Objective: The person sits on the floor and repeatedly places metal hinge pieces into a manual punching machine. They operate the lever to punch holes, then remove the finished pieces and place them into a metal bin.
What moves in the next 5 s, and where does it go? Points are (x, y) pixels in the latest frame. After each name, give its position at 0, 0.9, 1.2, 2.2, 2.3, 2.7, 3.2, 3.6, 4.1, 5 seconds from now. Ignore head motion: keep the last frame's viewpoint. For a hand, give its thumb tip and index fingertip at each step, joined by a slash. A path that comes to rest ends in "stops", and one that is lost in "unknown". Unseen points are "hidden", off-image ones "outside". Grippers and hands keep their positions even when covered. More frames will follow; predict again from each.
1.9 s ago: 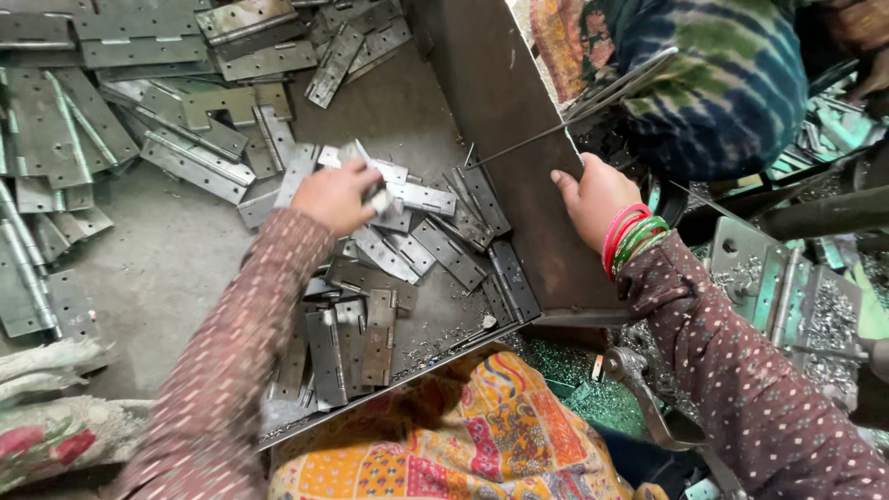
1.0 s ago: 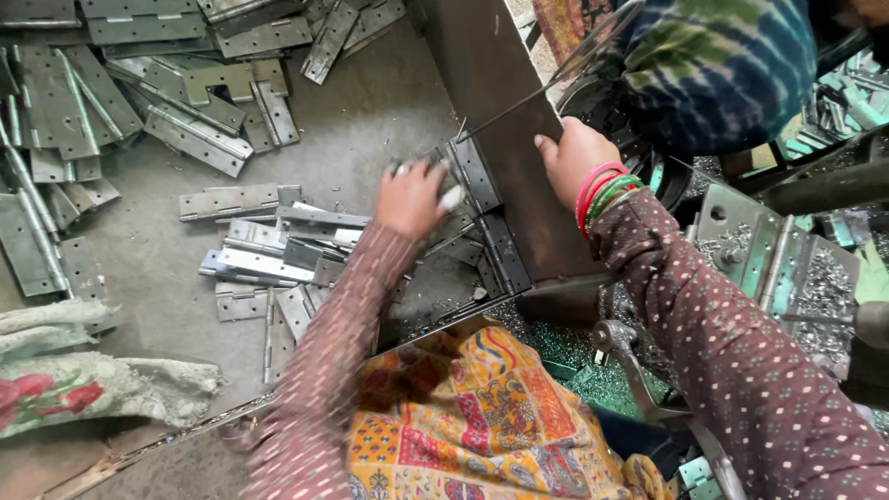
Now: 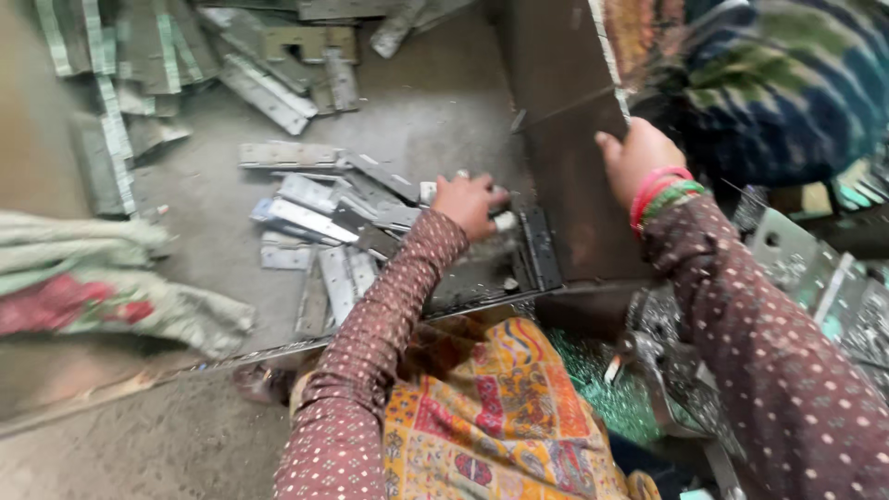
steel machine lever: (722, 469) (722, 469) (722, 469) (722, 469) (722, 469) (722, 469) (722, 469) (722, 469) (722, 469) (675, 473)
steel hinge: hidden hidden hidden (363, 312) (355, 340) (528, 483) outside outside (635, 493) (775, 446)
bunch of steel hinges: (354, 229) (376, 247) (370, 244) (365, 278) stops
left hand: (492, 231)/(502, 198) (295, 194)/(282, 183) (284, 208)/(278, 183) (334, 344)/(339, 325) (330, 385)/(326, 360) outside outside outside outside (727, 481)/(758, 442)
right hand: (598, 141)/(625, 145) (601, 130)/(627, 131) (596, 120)/(622, 123) (596, 127)/(639, 114) (586, 157)/(650, 119) (543, 465)/(553, 411) outside outside outside/(641, 461) outside

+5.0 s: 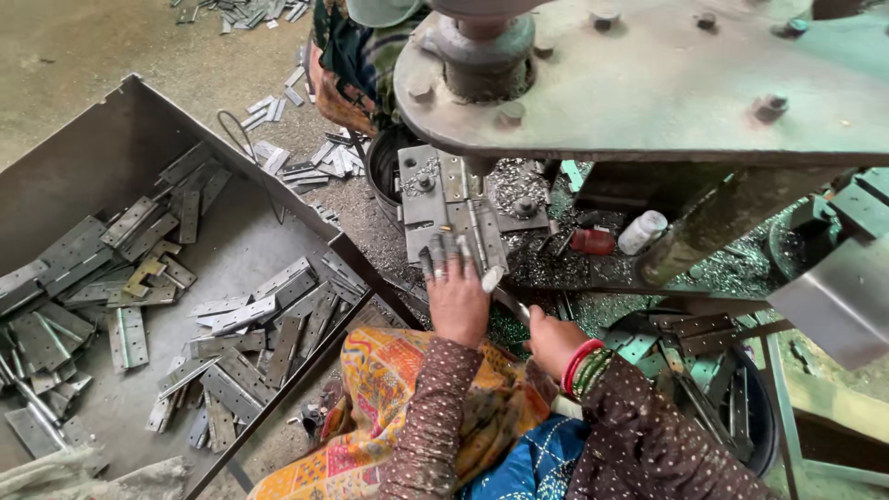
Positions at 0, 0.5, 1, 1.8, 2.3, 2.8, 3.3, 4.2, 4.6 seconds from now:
steel machine lever: (517, 308) (523, 310) (530, 325) (530, 327) (535, 329) (539, 329) (527, 317) (528, 332) (532, 335)
steel hinge: (475, 236) (476, 223) (478, 220) (478, 196) (479, 185) (474, 170) (481, 239) (480, 217) (475, 198)
left hand: (479, 276)/(466, 242) (480, 258)/(468, 239) (474, 245)/(467, 228) (479, 238)/(474, 223) (479, 228)/(477, 215) (480, 216)/(476, 220) (496, 258)/(491, 252) (482, 251)/(473, 239) (478, 234)/(472, 223)
right hand: (527, 339)/(538, 319) (527, 337)/(544, 323) (535, 349)/(548, 338) (534, 350)/(545, 340) (536, 355)/(552, 343) (534, 352)/(553, 345) (523, 331)/(543, 322) (526, 352)/(542, 340) (531, 350)/(545, 341)

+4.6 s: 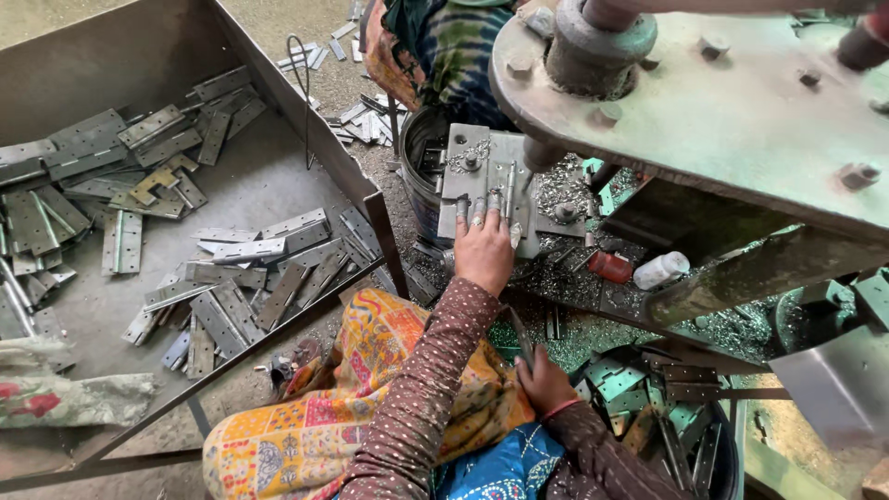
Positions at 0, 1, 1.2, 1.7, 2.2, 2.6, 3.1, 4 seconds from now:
steel machine lever: (524, 343) (522, 334) (529, 323) (539, 332) (541, 329) (539, 325) (533, 321) (524, 343)
steel hinge: (507, 194) (508, 175) (505, 158) (511, 162) (511, 162) (511, 162) (511, 162) hidden
steel hinge: hidden hidden hidden hidden (285, 300) (468, 204) (511, 235) (511, 196)
left hand: (503, 230)/(499, 218) (503, 224)/(501, 213) (498, 210)/(498, 203) (357, 255)/(346, 234) (282, 302)/(280, 284) (454, 223)/(462, 200) (512, 275)/(501, 247) (506, 234)/(502, 217)
right hand: (520, 357)/(535, 351) (515, 357)/(533, 345) (524, 356)/(544, 353) (531, 360)/(555, 358) (531, 357)/(556, 351) (529, 350)/(554, 347) (524, 346)/(553, 337) (519, 362)/(536, 351)

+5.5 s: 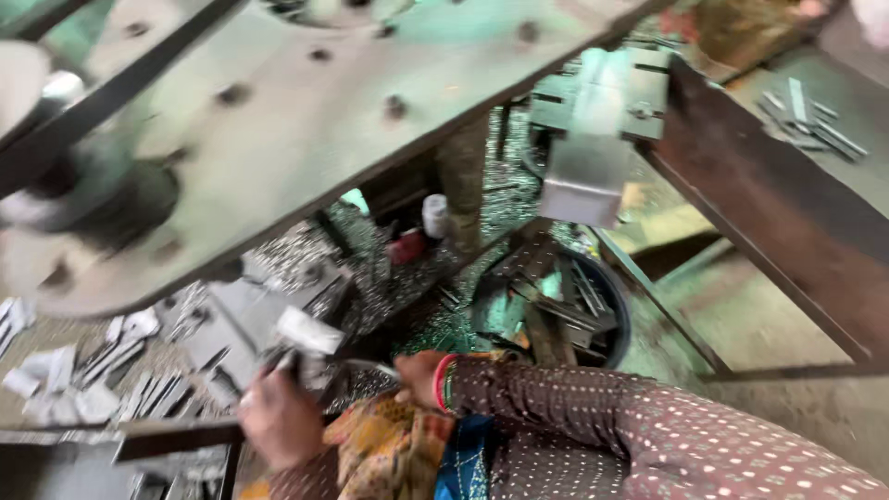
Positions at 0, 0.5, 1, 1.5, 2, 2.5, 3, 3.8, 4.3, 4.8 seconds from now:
steel machine lever: (372, 368) (372, 367) (401, 354) (417, 347) (423, 354) (436, 357) (427, 333) stops
steel hinge: (306, 333) (247, 338) (295, 306) (283, 289) (273, 268) (269, 258) (268, 243) stops
steel hinge: hidden hidden hidden hidden hidden hidden hidden outside (300, 321) (301, 291)
left hand: (288, 373)/(273, 370) (264, 369)/(219, 354) (307, 338)/(293, 330) (296, 322)/(285, 311) (293, 298)/(290, 290) (287, 299)/(285, 292) outside outside (317, 346)/(271, 324) (318, 315)/(298, 305)
right hand: (403, 398)/(408, 374) (398, 396)/(404, 370) (423, 374)/(427, 351) (437, 372)/(447, 357) (434, 376)/(441, 349) (445, 377)/(452, 357) (440, 363)/(459, 336) (435, 362)/(449, 335) stops

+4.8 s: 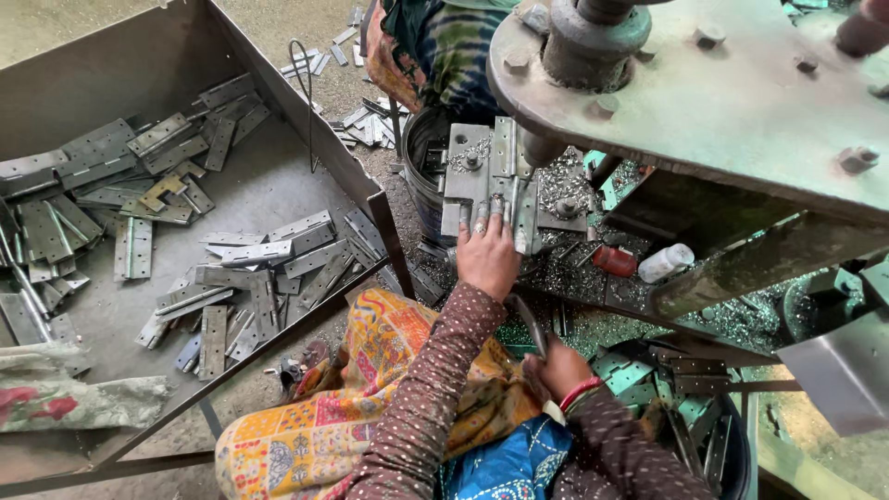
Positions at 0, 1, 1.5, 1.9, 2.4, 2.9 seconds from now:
steel hinge: (514, 212) (510, 175) (510, 159) (511, 234) (471, 224) (509, 227)
left hand: (508, 238)/(500, 219) (511, 215)/(505, 205) (506, 193)/(501, 189) (492, 273)/(497, 242) (518, 222)/(515, 211) (515, 266)/(501, 236)

